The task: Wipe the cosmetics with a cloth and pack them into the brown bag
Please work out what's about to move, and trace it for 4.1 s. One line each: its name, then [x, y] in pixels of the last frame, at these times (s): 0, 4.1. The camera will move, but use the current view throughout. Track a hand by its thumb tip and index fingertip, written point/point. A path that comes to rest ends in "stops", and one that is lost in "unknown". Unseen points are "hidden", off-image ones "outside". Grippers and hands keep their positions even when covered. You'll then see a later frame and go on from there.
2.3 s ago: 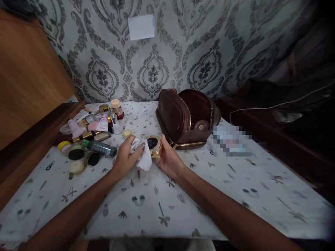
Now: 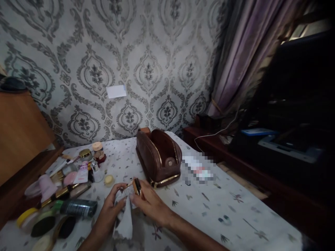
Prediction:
left hand: [127, 196]/[126, 186] [131, 196]/[131, 197]
right hand: [130, 195]/[132, 194] [155, 144]/[155, 142]

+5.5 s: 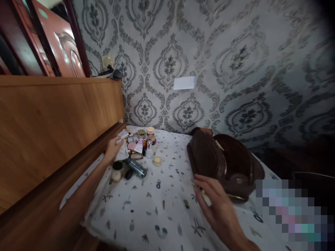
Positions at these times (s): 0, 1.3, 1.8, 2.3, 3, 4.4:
white cloth: [122, 151] [145, 136] [131, 130] [122, 136] [128, 138] [141, 141]
small amber bottle with yellow cap: [144, 147] [144, 147] [144, 147] [144, 147] [144, 147] [151, 138]
left hand: [124, 141]/[124, 143] [145, 135]/[144, 131] [132, 120]/[131, 121] [125, 127]/[124, 128] [133, 131]/[133, 132] [151, 141]/[152, 138]
right hand: [196, 188]/[191, 182] [172, 193]/[167, 192] [171, 193]/[166, 193] [171, 193]/[165, 192] [170, 193]/[165, 193] [172, 193]/[167, 195]

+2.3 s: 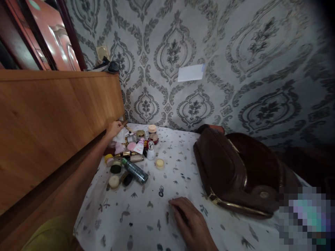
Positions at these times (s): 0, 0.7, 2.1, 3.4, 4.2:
white cloth: [121, 136] [126, 139] [141, 141] [143, 144] [160, 147]
red jar with rose-gold lid: [154, 139] [154, 139] [154, 139] [155, 138] [174, 137]
small amber bottle with yellow cap: [146, 146] [146, 146] [152, 138] [155, 147] [155, 147]
left hand: [123, 126]/[123, 128] [132, 130]/[132, 131] [152, 141]/[154, 138] [157, 140]/[154, 135] [175, 137]/[170, 133]
right hand: [174, 206]/[168, 205] [174, 207]/[168, 206] [176, 206]/[170, 208] [177, 207]/[170, 208] [188, 198]/[179, 191]

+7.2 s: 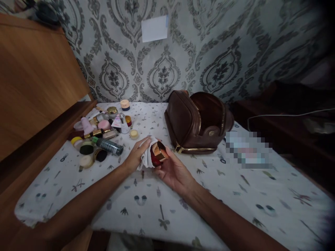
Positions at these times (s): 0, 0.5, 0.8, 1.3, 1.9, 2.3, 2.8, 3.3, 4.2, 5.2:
white cloth: [147, 156] [142, 153] [144, 157] [151, 156] [144, 150] [151, 154] [151, 153] [149, 157] [147, 150] [148, 167]
red jar with rose-gold lid: [158, 153] [154, 154] [157, 153] [158, 152] [155, 158] [161, 151] [158, 161] [158, 161] [148, 167] [153, 177]
left hand: [152, 138]/[159, 142] [150, 137]/[150, 138] [153, 139]/[161, 143] [154, 141]/[156, 142] [151, 138]/[150, 138] [154, 140]/[160, 142] [157, 143]/[155, 146] [157, 144]/[162, 148] [154, 141]/[152, 143] [163, 157]/[168, 163]
right hand: [162, 146]/[157, 146] [161, 150]/[158, 150] [164, 144]/[157, 144] [161, 146]/[157, 145] [161, 148]/[154, 149] [164, 146]/[161, 145] [162, 146]/[157, 148] [162, 149]/[156, 146] [156, 156]/[153, 149] [152, 159]/[153, 154]

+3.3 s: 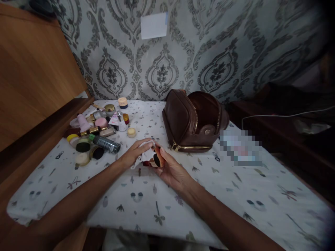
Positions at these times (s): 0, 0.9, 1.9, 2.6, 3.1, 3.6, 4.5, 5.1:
white cloth: [146, 154] [144, 147] [145, 164] [151, 164] [146, 146] [151, 144] [145, 146] [148, 148]
red jar with rose-gold lid: [154, 158] [145, 164] [150, 174] [158, 167] [145, 167] [155, 155] [153, 152] [159, 146]
left hand: [155, 142]/[159, 146] [151, 139]/[149, 141] [159, 154]/[165, 161] [158, 174]/[167, 158] [152, 139]/[150, 140] [157, 153]/[161, 140] [149, 137]/[159, 139] [151, 140]/[158, 134]
right hand: [159, 146]/[153, 143] [153, 153]/[150, 147] [149, 156]/[150, 151] [156, 150]/[153, 152] [149, 158]/[148, 154] [158, 146]/[157, 145] [158, 147]/[153, 146] [166, 140]/[159, 142]

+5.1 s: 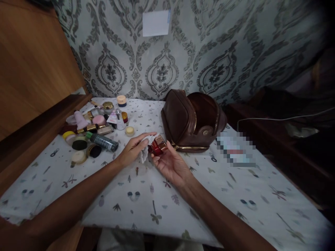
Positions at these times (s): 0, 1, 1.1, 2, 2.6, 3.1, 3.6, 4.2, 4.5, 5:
white cloth: [147, 147] [140, 148] [140, 148] [138, 153] [141, 156] [137, 159] [144, 146] [144, 147] [146, 147] [144, 151]
red jar with rose-gold lid: [158, 145] [153, 145] [153, 145] [152, 151] [152, 151] [152, 149] [155, 147] [155, 150] stops
left hand: [150, 140]/[157, 133] [147, 136]/[149, 137] [148, 136]/[149, 136] [150, 137]/[151, 137] [149, 141]/[155, 140] [148, 135]/[155, 138] [158, 151]/[156, 138] [154, 150]/[149, 147] [154, 154]/[155, 137] [153, 156]/[154, 139]
right hand: [165, 140]/[158, 142] [161, 142]/[158, 143] [161, 142]/[158, 143] [147, 158]/[151, 141] [149, 158]/[153, 142] [148, 159]/[153, 138] [152, 156]/[157, 135] [152, 156]/[155, 141] stops

